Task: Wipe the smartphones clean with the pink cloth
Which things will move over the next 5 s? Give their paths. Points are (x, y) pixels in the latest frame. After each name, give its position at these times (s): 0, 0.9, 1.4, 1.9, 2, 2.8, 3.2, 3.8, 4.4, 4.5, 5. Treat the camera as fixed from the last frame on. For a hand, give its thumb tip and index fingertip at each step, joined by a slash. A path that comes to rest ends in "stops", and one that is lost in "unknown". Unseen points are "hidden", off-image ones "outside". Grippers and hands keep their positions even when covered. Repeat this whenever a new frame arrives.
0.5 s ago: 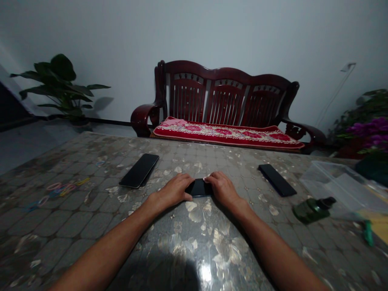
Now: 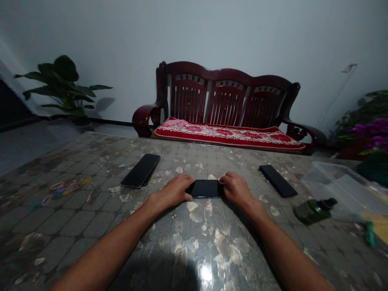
smartphone with iridescent blue back: (204, 188) (206, 187) (206, 186) (210, 182) (209, 181) (205, 177) (206, 174) (208, 179) (206, 181) stops
small pink cloth: (221, 180) (223, 187) (222, 185) (226, 175) (225, 174) (220, 170) (228, 169) (229, 176) (224, 172) (224, 172) (221, 174)
left hand: (190, 200)/(196, 187) (192, 199)/(195, 187) (194, 197)/(195, 188) (195, 190)/(195, 190) (195, 188)/(194, 189) (193, 182)/(193, 182) (191, 180)/(193, 178) (196, 179)/(197, 179) (195, 179)/(194, 180) (195, 179)/(195, 179) (198, 194)/(195, 177)
right hand: (227, 185)/(220, 184) (229, 190)/(222, 190) (228, 188)/(221, 188) (232, 180)/(224, 176) (231, 180)/(223, 175) (224, 176)/(217, 170) (229, 171)/(224, 166) (228, 177)/(224, 171) (226, 175)/(221, 172) (225, 176)/(220, 173) (224, 178)/(219, 177)

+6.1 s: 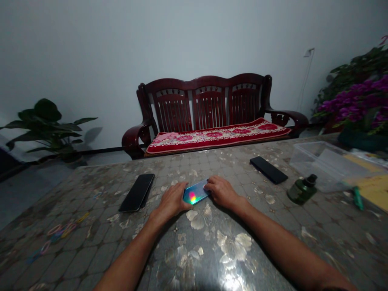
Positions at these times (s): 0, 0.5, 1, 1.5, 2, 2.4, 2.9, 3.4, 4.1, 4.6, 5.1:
smartphone with iridescent blue back: (198, 192) (196, 193) (194, 194) (199, 193) (200, 192) (199, 192) (200, 191) (200, 190) (198, 182) (196, 181) (193, 184)
small pink cloth: (206, 188) (194, 192) (191, 191) (188, 195) (187, 195) (214, 182) (216, 180) (216, 178) (212, 171) (206, 174) (194, 179)
left hand: (190, 206)/(188, 184) (188, 207)/(187, 182) (189, 208)/(186, 181) (189, 208)/(187, 178) (188, 207)/(187, 180) (188, 205)/(190, 185) (187, 204)/(190, 189) (187, 201)/(191, 194) (186, 189)/(188, 190) stops
right hand: (211, 190)/(206, 191) (197, 192)/(193, 193) (195, 191)/(190, 191) (191, 196)/(185, 197) (191, 198)/(185, 200) (217, 185)/(212, 185) (218, 181)/(214, 183) (217, 178)/(214, 179) (217, 176)/(209, 173) (211, 178)/(204, 175) (200, 183)/(193, 182)

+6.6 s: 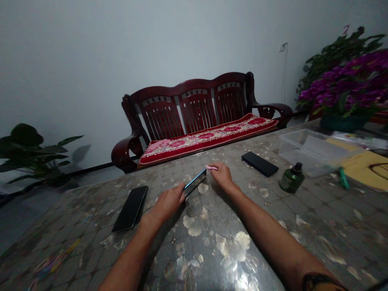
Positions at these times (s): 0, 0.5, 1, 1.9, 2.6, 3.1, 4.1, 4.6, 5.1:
smartphone with iridescent blue back: (195, 182) (197, 181) (194, 185) (178, 200) (179, 205) (180, 202) (174, 205) (172, 204) (170, 206)
small pink cloth: (211, 168) (211, 175) (205, 179) (186, 185) (179, 193) (188, 180) (188, 181) (186, 184) (184, 186)
left hand: (182, 194)/(185, 192) (188, 191)/(188, 190) (190, 193)/(192, 185) (184, 203)/(180, 187) (185, 206)/(182, 189) (185, 207)/(183, 190) (183, 210)/(182, 192) (175, 204)/(181, 189) (165, 195)/(174, 186)
right hand: (210, 171)/(206, 168) (208, 172)/(207, 172) (202, 175)/(201, 174) (186, 184)/(181, 185) (191, 192)/(178, 196) (196, 182)/(183, 183) (192, 181)/(180, 180) (192, 185)/(179, 186) (189, 187)/(176, 189)

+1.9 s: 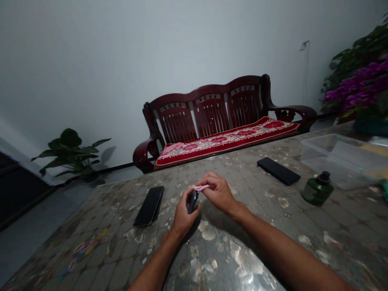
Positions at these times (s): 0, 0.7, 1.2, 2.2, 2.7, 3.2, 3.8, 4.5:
smartphone with iridescent blue back: (192, 201) (193, 207) (195, 204) (189, 206) (187, 204) (185, 207) (183, 204) (185, 191)
small pink cloth: (201, 188) (195, 194) (203, 183) (204, 183) (201, 186) (200, 187) (194, 200) (197, 185)
left hand: (198, 205)/(194, 189) (200, 208)/(197, 191) (200, 209)/(198, 192) (198, 211)/(197, 194) (190, 204)/(196, 191) (181, 195)/(189, 188) (177, 192)/(187, 181) (181, 185)/(187, 178)
right hand: (201, 187)/(196, 187) (206, 195)/(194, 198) (211, 185)/(198, 185) (207, 184)/(196, 182) (207, 188)/(195, 188) (204, 189)/(192, 191) (197, 201)/(186, 203) (203, 187)/(191, 185)

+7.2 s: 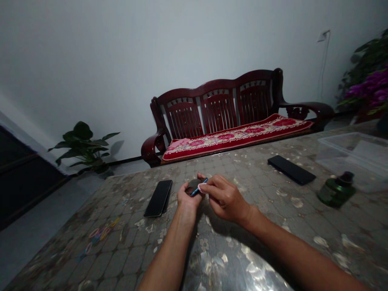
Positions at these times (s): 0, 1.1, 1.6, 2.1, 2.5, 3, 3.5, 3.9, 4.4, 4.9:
smartphone with iridescent blue back: (195, 187) (196, 186) (196, 186) (202, 188) (206, 188) (212, 196) (215, 198) stops
small pink cloth: (201, 187) (204, 190) (204, 195) (214, 186) (218, 187) (220, 187) (223, 184) (221, 185) (218, 189) (218, 190)
right hand: (214, 192)/(200, 188) (216, 194)/(205, 193) (216, 196)/(205, 197) (219, 186)/(211, 189) (220, 187)/(215, 188) (222, 188)/(219, 188) (224, 184)/(221, 184) (219, 186)/(218, 186) (220, 190)/(216, 190) (222, 191)/(215, 191)

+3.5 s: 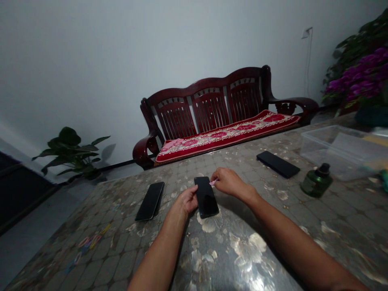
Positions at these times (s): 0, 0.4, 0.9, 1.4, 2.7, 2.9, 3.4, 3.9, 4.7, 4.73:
small pink cloth: (213, 183) (211, 184) (209, 188) (209, 189) (202, 178) (203, 173) (198, 175) (194, 181) stops
left hand: (200, 185)/(204, 183) (200, 188)/(201, 186) (204, 193)/(204, 188) (211, 214)/(208, 197) (201, 209)/(209, 203) (200, 209)/(209, 203) (197, 210)/(208, 204) stops
right hand: (213, 183)/(211, 183) (209, 185)/(209, 185) (210, 188)/(207, 189) (212, 189)/(206, 190) (206, 177)/(202, 179) (205, 173)/(202, 175) (202, 175)/(198, 178) (197, 178)/(194, 181) stops

